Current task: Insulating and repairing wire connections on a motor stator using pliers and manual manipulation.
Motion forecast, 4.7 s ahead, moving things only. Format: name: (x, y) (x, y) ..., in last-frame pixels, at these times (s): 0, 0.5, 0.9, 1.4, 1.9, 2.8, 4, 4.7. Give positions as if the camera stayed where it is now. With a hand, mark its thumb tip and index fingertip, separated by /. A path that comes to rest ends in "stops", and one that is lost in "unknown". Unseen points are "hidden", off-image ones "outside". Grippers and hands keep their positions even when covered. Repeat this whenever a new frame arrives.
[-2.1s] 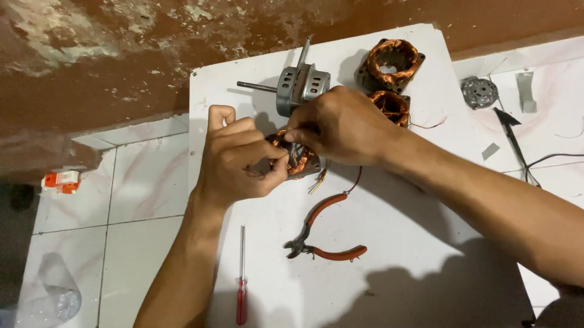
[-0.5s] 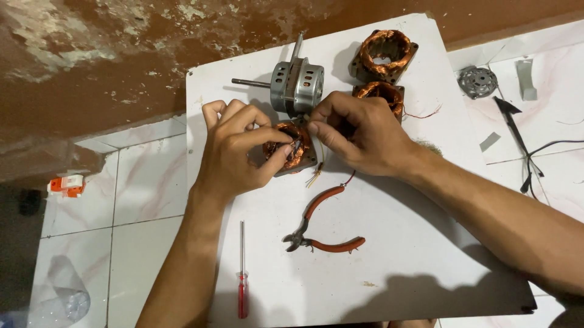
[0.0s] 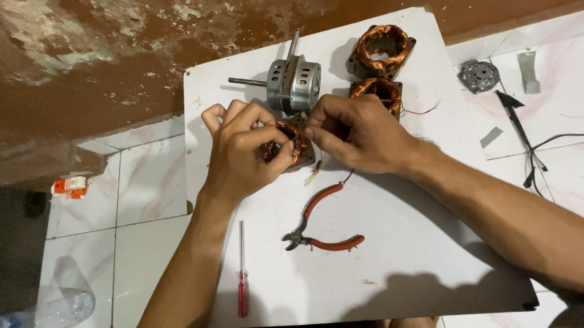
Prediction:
left hand: (292, 140)/(282, 149) (290, 137)/(279, 150) (296, 132)/(285, 150) (287, 128)/(283, 145) (285, 138)/(285, 143) (283, 139)/(284, 141) (276, 128)/(274, 134) (289, 141)/(283, 145)
right hand: (310, 131)/(316, 135) (316, 132)/(322, 137) (315, 137)/(322, 145) (306, 134)/(316, 145) (299, 133)/(308, 144) (296, 140)/(300, 139) (297, 141)/(304, 143) (298, 139)/(304, 137)

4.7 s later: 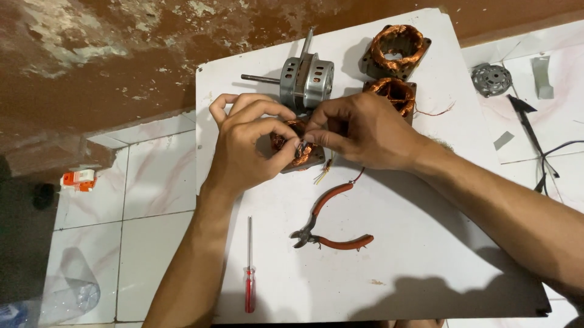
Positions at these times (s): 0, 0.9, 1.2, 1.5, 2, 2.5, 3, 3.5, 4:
left hand: (299, 138)/(294, 142) (282, 133)/(290, 119) (283, 133)/(292, 119) (285, 135)/(294, 118) (285, 133)/(293, 119) (285, 136)/(292, 120) (283, 137)/(291, 121) (282, 138)/(292, 122) (313, 156)/(311, 141)
right hand: (309, 136)/(314, 134) (311, 178)/(313, 165) (292, 169)/(292, 161) (294, 165)/(293, 168) (301, 161)/(308, 155) (300, 169)/(304, 170) (322, 153)/(321, 148) (323, 143)/(323, 140) (326, 171)/(335, 162)

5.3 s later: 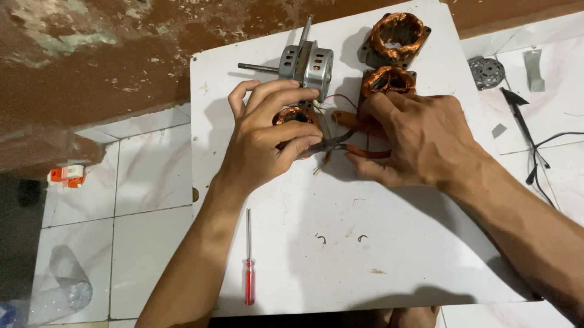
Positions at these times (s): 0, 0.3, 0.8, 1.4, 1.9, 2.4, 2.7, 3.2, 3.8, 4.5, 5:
red-handled cutting pliers: (347, 142) (346, 141) (346, 140) (342, 180) (337, 188) (344, 189) stops
left hand: (322, 142)/(317, 139) (322, 141)/(318, 141) (323, 142)/(320, 142) (304, 120)/(298, 123) (309, 127)/(303, 127) (308, 128)/(302, 134) (308, 121)/(302, 121) (299, 130)/(301, 124) (300, 134)/(299, 127) (297, 132)/(296, 131) (301, 123)/(298, 124)
right hand: (352, 156)/(378, 118) (350, 151)/(378, 116) (352, 152)/(381, 122) (346, 192)/(344, 151) (333, 199)/(338, 156) (314, 131)/(316, 126) (327, 111)/(327, 111) (324, 122)/(322, 119) (313, 131)/(312, 126) (317, 127)/(314, 126) (310, 130)/(309, 129)

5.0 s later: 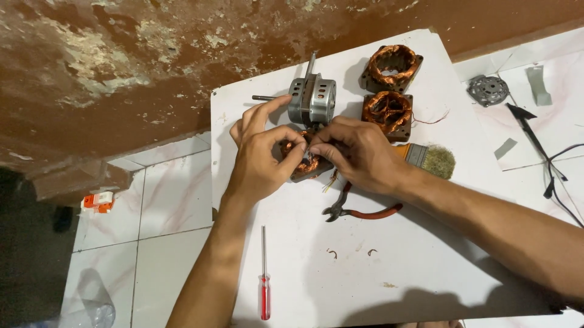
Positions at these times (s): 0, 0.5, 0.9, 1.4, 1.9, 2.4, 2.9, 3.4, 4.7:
right hand: (315, 151)/(315, 151) (310, 145)/(311, 145) (305, 139)/(310, 147) (308, 132)/(309, 137) (323, 153)/(321, 149) (315, 147)/(315, 147) (316, 145)/(319, 145) (321, 158)/(319, 150) (323, 158)/(315, 155)

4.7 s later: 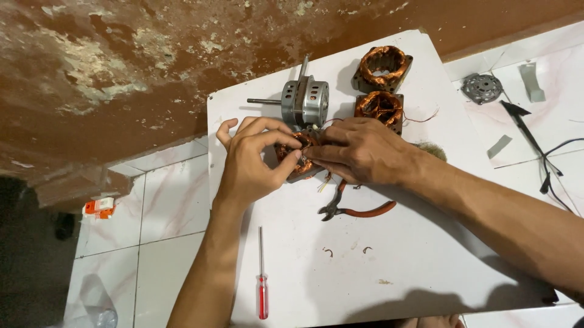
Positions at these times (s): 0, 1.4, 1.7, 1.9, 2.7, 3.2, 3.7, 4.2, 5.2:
copper-wound stator with lead wires: (299, 156) (300, 155) (300, 155) (301, 156) (300, 157) (297, 158) (295, 160) (289, 164) (289, 161)
left hand: (301, 153)/(299, 149) (298, 154)/(299, 156) (296, 151)/(299, 157) (297, 152)/(300, 156) (298, 142)/(300, 142) (304, 151)/(303, 146) (301, 153)/(297, 149) (293, 153)/(290, 153) (289, 136)/(284, 136)
right hand: (316, 159)/(309, 156) (314, 156)/(310, 152) (315, 156)/(311, 153) (316, 157)/(312, 153) (315, 157)/(313, 147) (320, 151)/(313, 139) (320, 160)/(308, 147) (314, 163)/(304, 150) (318, 134)/(320, 136)

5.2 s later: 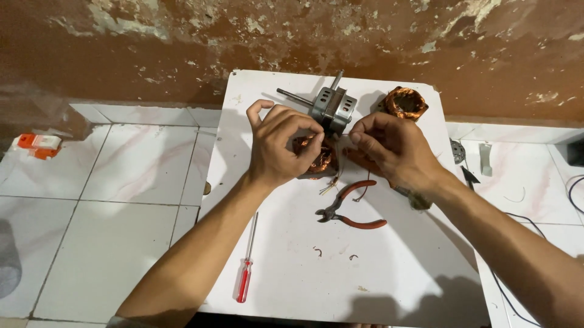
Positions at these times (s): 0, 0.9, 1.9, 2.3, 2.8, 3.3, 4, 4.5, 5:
left hand: (325, 133)/(319, 131) (329, 139)/(326, 139) (318, 153)/(322, 145) (320, 154)/(320, 150) (321, 153)/(320, 152) (316, 154)/(318, 148) (319, 149)/(315, 149) (330, 154)/(321, 145) (322, 177)/(324, 136)
right hand: (350, 140)/(348, 142) (349, 149)/(349, 153) (349, 161)/(346, 156) (346, 160)/(347, 159) (336, 160)/(336, 155) (334, 158)/(336, 156) (337, 158)/(336, 155) (359, 180)/(358, 177) (361, 175)/(357, 164)

